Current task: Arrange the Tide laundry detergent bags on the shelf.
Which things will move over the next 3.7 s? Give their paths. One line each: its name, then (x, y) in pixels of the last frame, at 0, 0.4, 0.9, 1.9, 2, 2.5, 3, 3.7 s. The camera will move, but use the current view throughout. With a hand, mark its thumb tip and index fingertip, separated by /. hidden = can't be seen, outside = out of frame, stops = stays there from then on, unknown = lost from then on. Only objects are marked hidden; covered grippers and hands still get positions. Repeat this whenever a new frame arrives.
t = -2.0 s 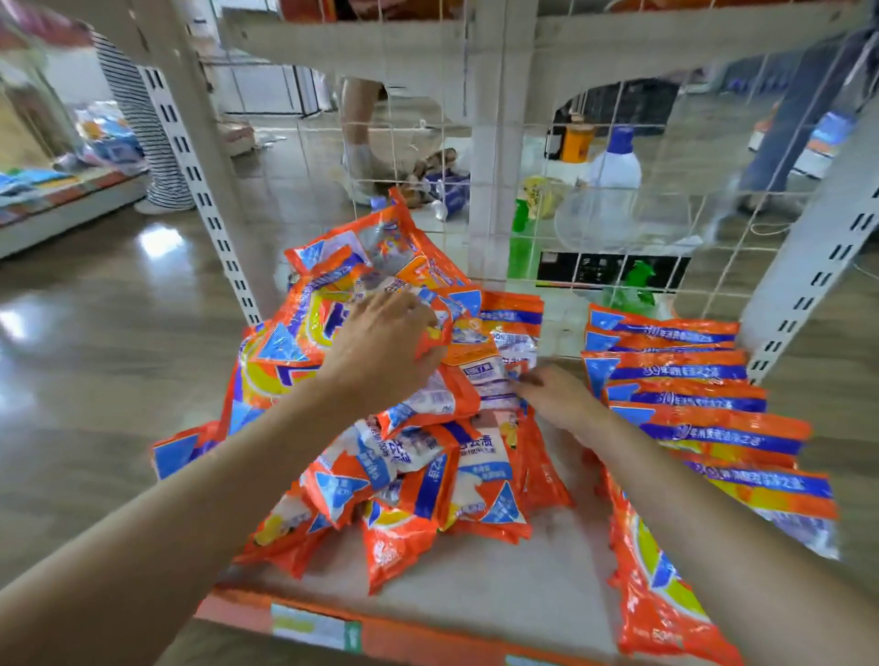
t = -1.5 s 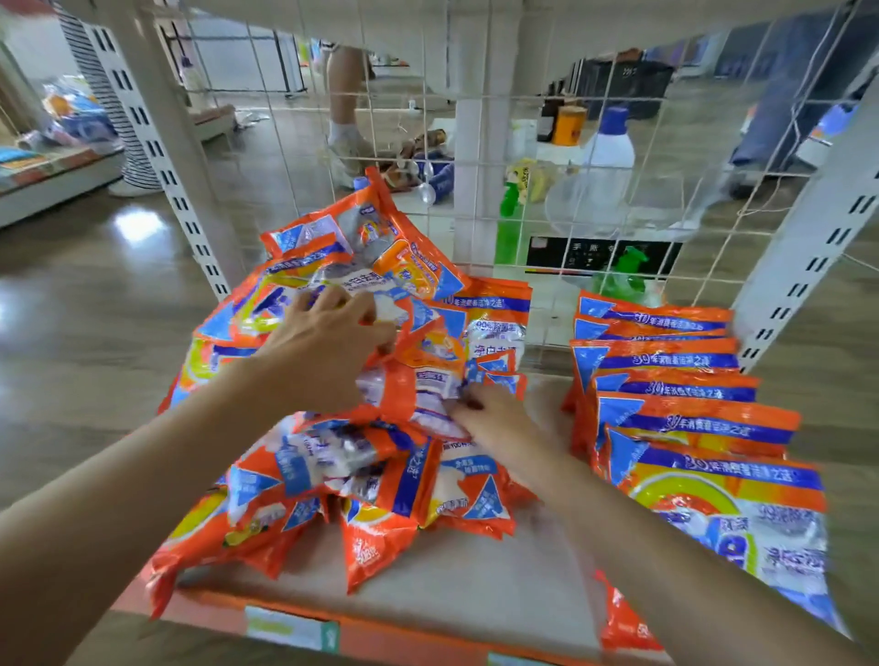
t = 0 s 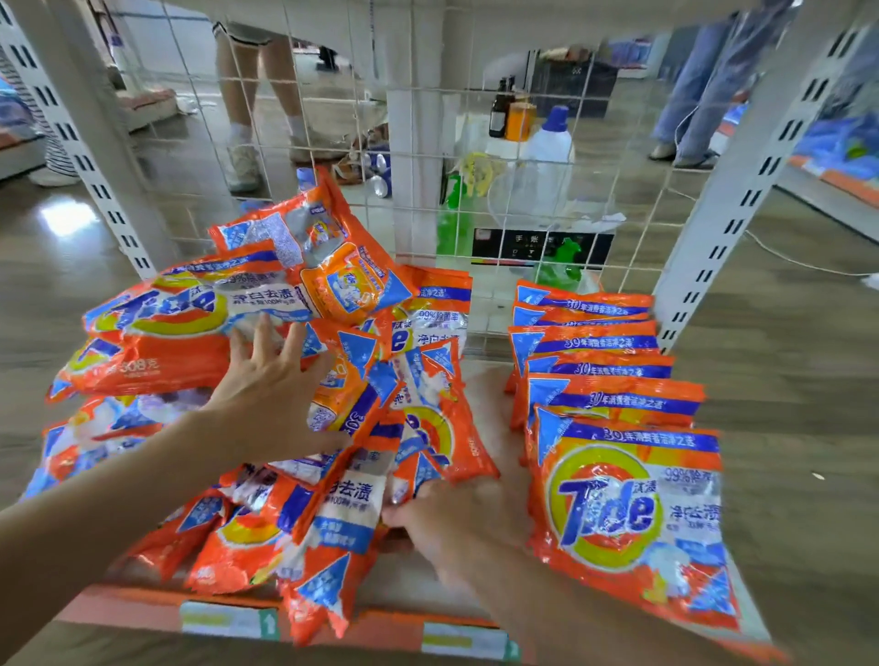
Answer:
orange Tide detergent bag: (429, 308) (429, 308) (429, 308) (429, 308) (429, 308) (429, 308) (429, 308) (414, 338)
orange Tide detergent bag: (437, 419) (427, 409) (424, 403) (348, 247) (287, 259) (259, 320) (243, 313) (244, 325)
orange Tide detergent bag: (192, 313) (193, 318) (88, 314) stops
orange Tide detergent bag: (96, 364) (91, 368) (68, 345) stops
orange Tide detergent bag: (330, 384) (323, 391) (250, 423) stops
orange Tide detergent bag: (323, 250) (323, 250) (323, 250) hidden hidden (316, 257) (295, 243) (323, 252)
orange Tide detergent bag: (275, 511) (269, 512) (266, 504) (219, 519) stops
orange Tide detergent bag: (343, 529) (345, 525) (336, 584) (295, 556) stops
left hand: (362, 440)/(329, 349) (337, 452)/(319, 369) (414, 519)/(419, 423) (279, 216)/(269, 200) (272, 249)/(259, 241) (312, 387)/(252, 282) (329, 355)/(290, 270) (372, 384)/(365, 348)
right hand: (376, 519)/(378, 504) (392, 484)/(433, 532) (419, 422)/(441, 402) (365, 235)/(379, 222) (305, 239)/(312, 264) (371, 313)/(372, 301) (346, 276)/(347, 257) (448, 323)/(451, 326)

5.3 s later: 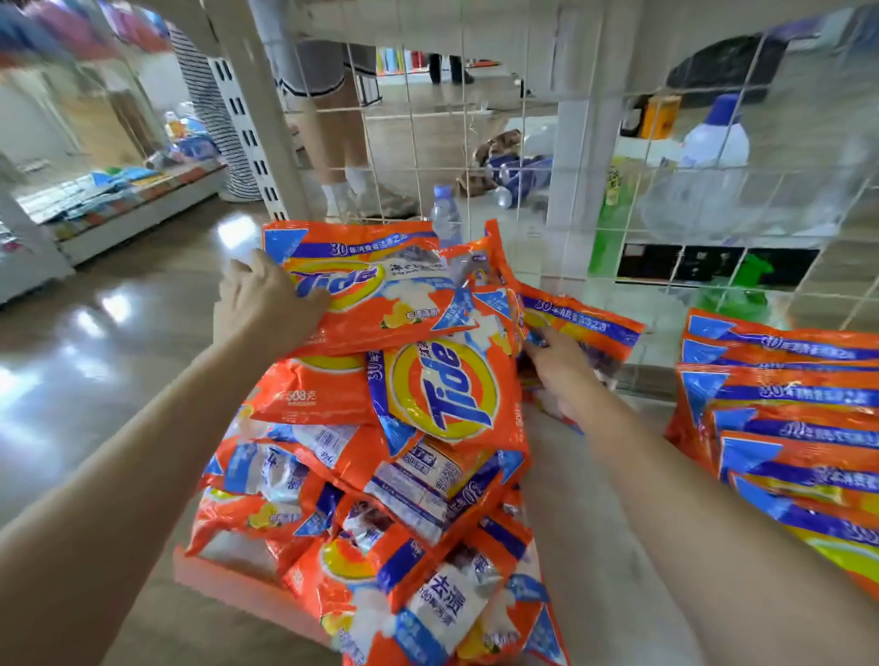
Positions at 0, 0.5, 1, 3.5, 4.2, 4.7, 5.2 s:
orange Tide detergent bag: (574, 346) (569, 343) (554, 355) (622, 325) (634, 381) (642, 420) (611, 386)
orange Tide detergent bag: (446, 382) (432, 356) (478, 369) (472, 404) stops
orange Tide detergent bag: (364, 282) (313, 301) (348, 294) stops
orange Tide detergent bag: (483, 275) (430, 236) (465, 269) stops
left hand: (329, 279)/(270, 269) (444, 344)/(388, 249) (469, 364)/(463, 306) unknown
right hand: (517, 340)/(507, 328) (466, 287)/(474, 256) (609, 325)/(613, 317) (710, 383)/(672, 359) unknown

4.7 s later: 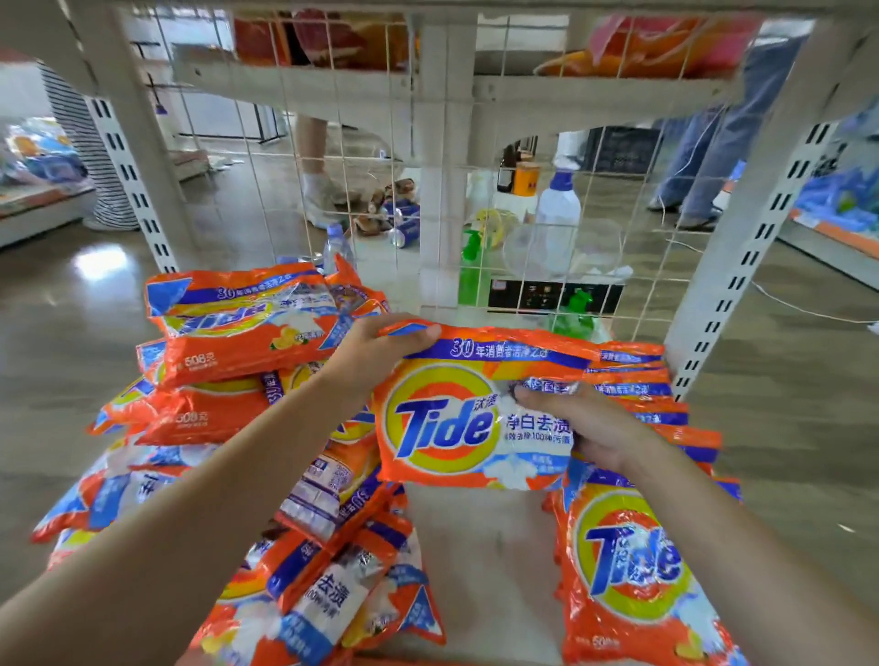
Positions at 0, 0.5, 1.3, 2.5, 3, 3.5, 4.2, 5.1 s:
orange Tide detergent bag: (481, 409) (475, 390) (471, 367) (459, 363) stops
orange Tide detergent bag: (343, 419) (343, 419) (343, 419) (343, 419) (343, 419) (343, 419) (431, 459) (406, 397)
orange Tide detergent bag: (247, 319) (247, 319) (247, 319) (331, 395) (398, 368) (468, 338) (261, 348) (236, 352)
left hand: (439, 333)/(437, 336) (440, 317)/(431, 321) (402, 322)/(414, 307) (307, 473)/(298, 359) unknown
right hand: (505, 402)/(501, 405) (539, 342)/(527, 334) (510, 351)/(522, 316) (348, 400)/(352, 383) unknown

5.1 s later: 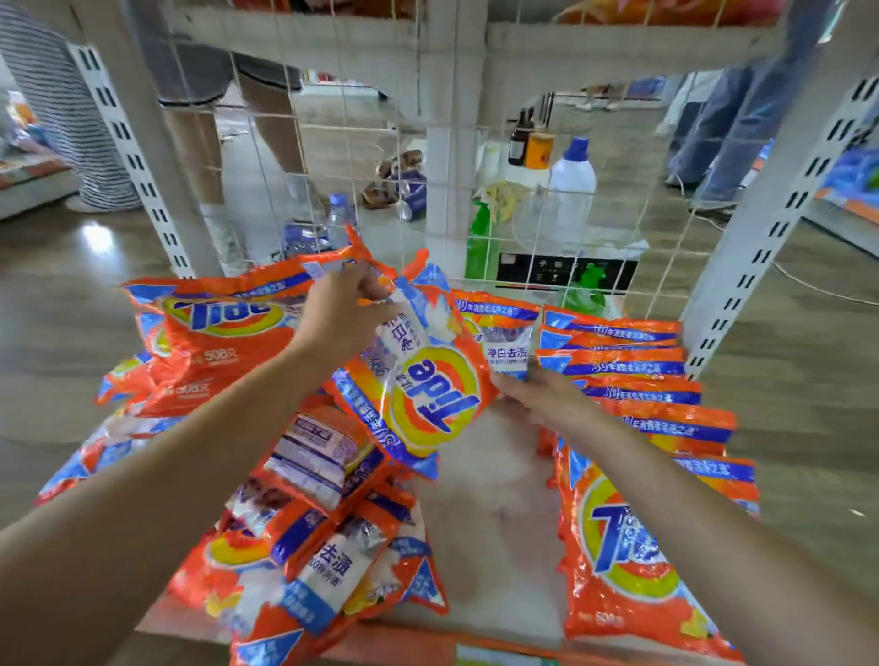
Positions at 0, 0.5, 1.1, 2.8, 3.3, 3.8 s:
orange Tide detergent bag: (412, 371) (446, 342) (417, 314) (472, 374) (470, 373) (477, 329)
orange Tide detergent bag: (227, 323) (227, 323) (227, 323) (227, 323) (227, 323) (275, 317)
left hand: (395, 307)/(378, 303) (358, 314)/(378, 334) (417, 299)/(412, 280) (434, 353)/(424, 353) (405, 336)/(410, 336) (289, 337)/(288, 302)
right hand: (479, 373)/(492, 372) (489, 297)/(484, 293) (502, 374)/(516, 343) (519, 356)/(525, 354) (528, 344)/(530, 332) (417, 375)/(428, 394)

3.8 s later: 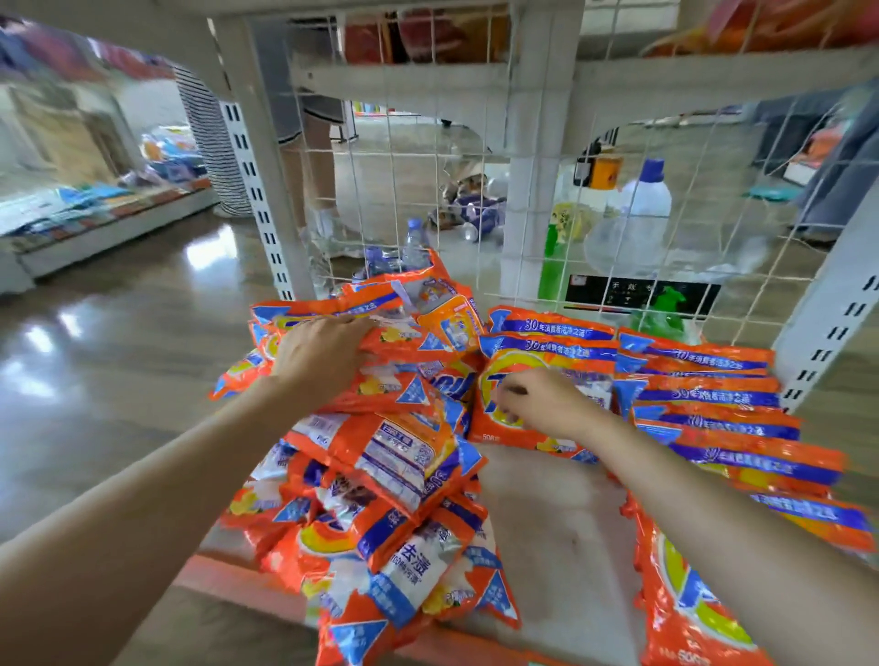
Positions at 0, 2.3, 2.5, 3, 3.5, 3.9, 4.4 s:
orange Tide detergent bag: (364, 330) (544, 404) (549, 417) stops
orange Tide detergent bag: (371, 387) (371, 387) (371, 387) (342, 359) (348, 359) (506, 369) (571, 418)
left hand: (379, 348)/(378, 317) (477, 366)/(482, 372) (452, 361)/(460, 365) (313, 351)/(261, 346) (343, 345)/(348, 331) (446, 346)/(460, 341) (508, 389)/(487, 374)
right hand: (493, 390)/(502, 409) (602, 382)/(605, 393) (608, 388)/(619, 396) (497, 411)/(495, 410) (471, 392)/(470, 403) (535, 358)/(535, 338) (603, 406)/(609, 389)

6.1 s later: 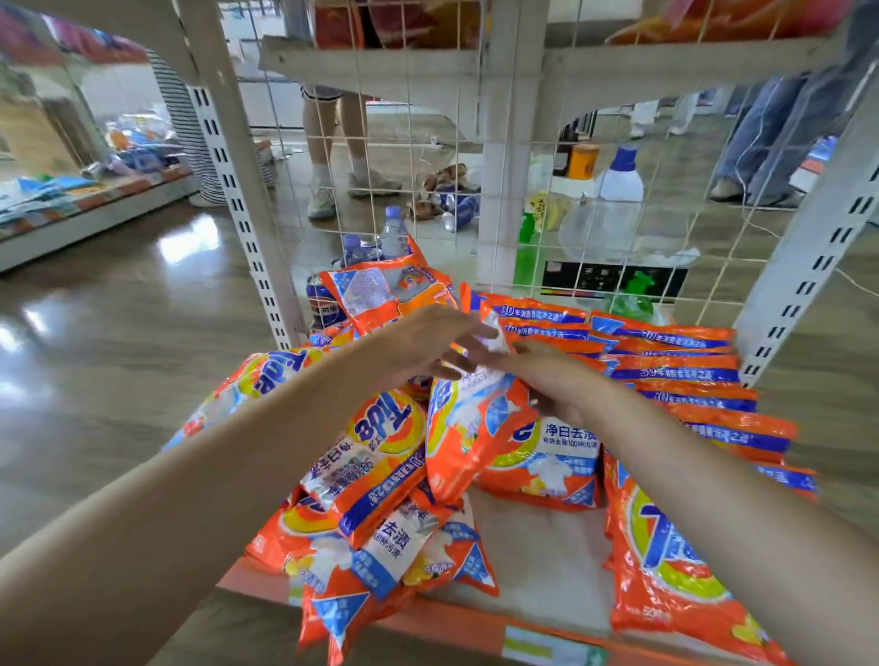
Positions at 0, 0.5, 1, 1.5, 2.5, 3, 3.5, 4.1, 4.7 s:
orange Tide detergent bag: (474, 405) (507, 363) (518, 381) (496, 367) (533, 375) (532, 422) (531, 447) (540, 448) (540, 448)
orange Tide detergent bag: (254, 391) (254, 391) (254, 391) (254, 391) (254, 391) (254, 391) (254, 391) (246, 415) (254, 407)
left hand: (476, 329)/(494, 344) (453, 347)/(479, 370) (496, 353)/(476, 353) (454, 338)/(443, 342) (505, 386)/(509, 364) (482, 395)/(485, 382) (473, 419)/(467, 408) (214, 436)/(209, 436) (274, 389)/(255, 427)
right hand: (459, 354)/(469, 359) (553, 366)/(543, 346) (573, 400)/(585, 397) (557, 366)/(554, 347) (577, 355)/(595, 362) (594, 392)/(606, 394) (597, 411)/(605, 384) (344, 414)/(344, 406) (367, 412)/(374, 419)

